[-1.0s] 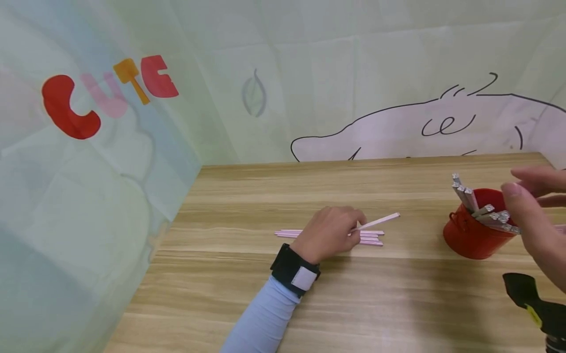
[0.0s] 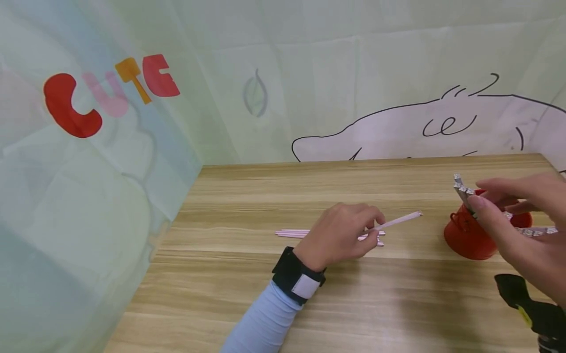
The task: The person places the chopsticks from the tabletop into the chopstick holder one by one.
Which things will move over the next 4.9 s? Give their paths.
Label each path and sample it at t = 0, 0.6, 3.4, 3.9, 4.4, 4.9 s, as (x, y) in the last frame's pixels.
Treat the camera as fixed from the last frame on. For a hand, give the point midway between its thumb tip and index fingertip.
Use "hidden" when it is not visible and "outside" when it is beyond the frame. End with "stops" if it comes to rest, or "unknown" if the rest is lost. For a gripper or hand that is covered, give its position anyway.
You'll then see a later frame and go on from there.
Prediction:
pink chopstick: (370, 231) (381, 234) hidden hidden hidden hidden
left hand: (365, 226) (380, 227) (331, 234) stops
right hand: (461, 191) (411, 219) unknown

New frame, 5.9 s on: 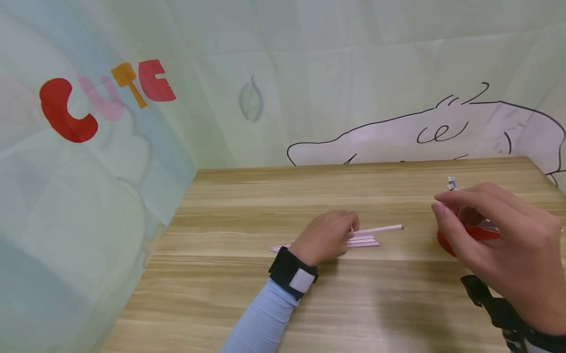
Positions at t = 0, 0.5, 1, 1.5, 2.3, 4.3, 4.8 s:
pink chopstick: (351, 233) (365, 231) (373, 227) (381, 226) (454, 201) hidden hidden
left hand: (340, 230) (354, 228) (365, 224) (371, 224) (364, 227) (329, 242) (331, 241)
right hand: (421, 205) (420, 206) (406, 212) (403, 221) (471, 191) unknown

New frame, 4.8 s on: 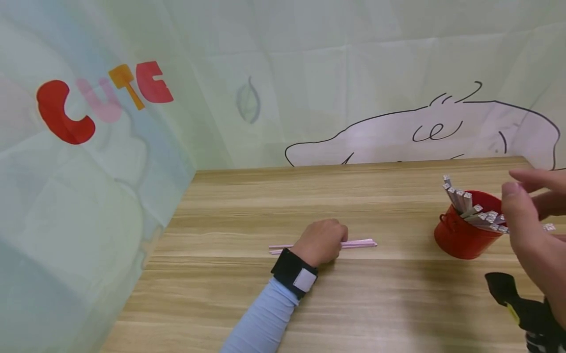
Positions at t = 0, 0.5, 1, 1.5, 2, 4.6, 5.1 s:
pink chopstick: (324, 243) (334, 240) (357, 232) (366, 230) (373, 231) hidden hidden
left hand: (328, 240) (338, 235) (355, 228) (363, 227) (371, 227) (324, 243) (325, 244)

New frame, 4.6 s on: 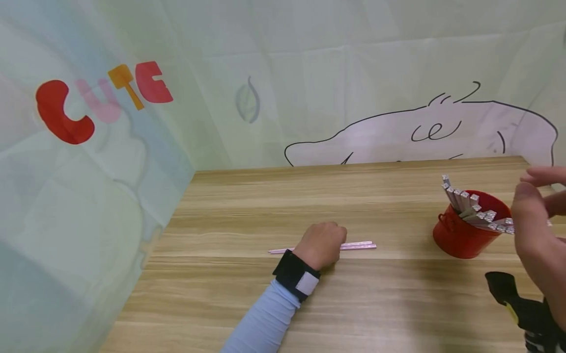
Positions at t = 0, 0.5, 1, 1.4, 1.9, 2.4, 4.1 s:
pink chopstick: (323, 246) (322, 247) (327, 246) (336, 239) (353, 234) (369, 229) hidden
left hand: (323, 243) (324, 243) (329, 242) (340, 236) (354, 230) (368, 225) (362, 230)

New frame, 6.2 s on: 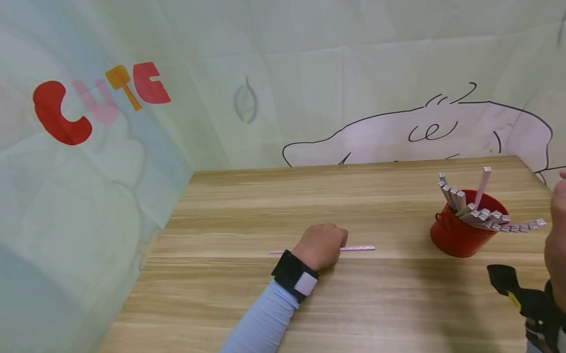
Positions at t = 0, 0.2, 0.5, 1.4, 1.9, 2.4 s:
pink chopstick: (324, 250) (324, 250) (331, 249) (366, 237) (375, 233) hidden
left hand: (326, 244) (327, 244) (331, 242) (357, 232) (367, 230) unknown

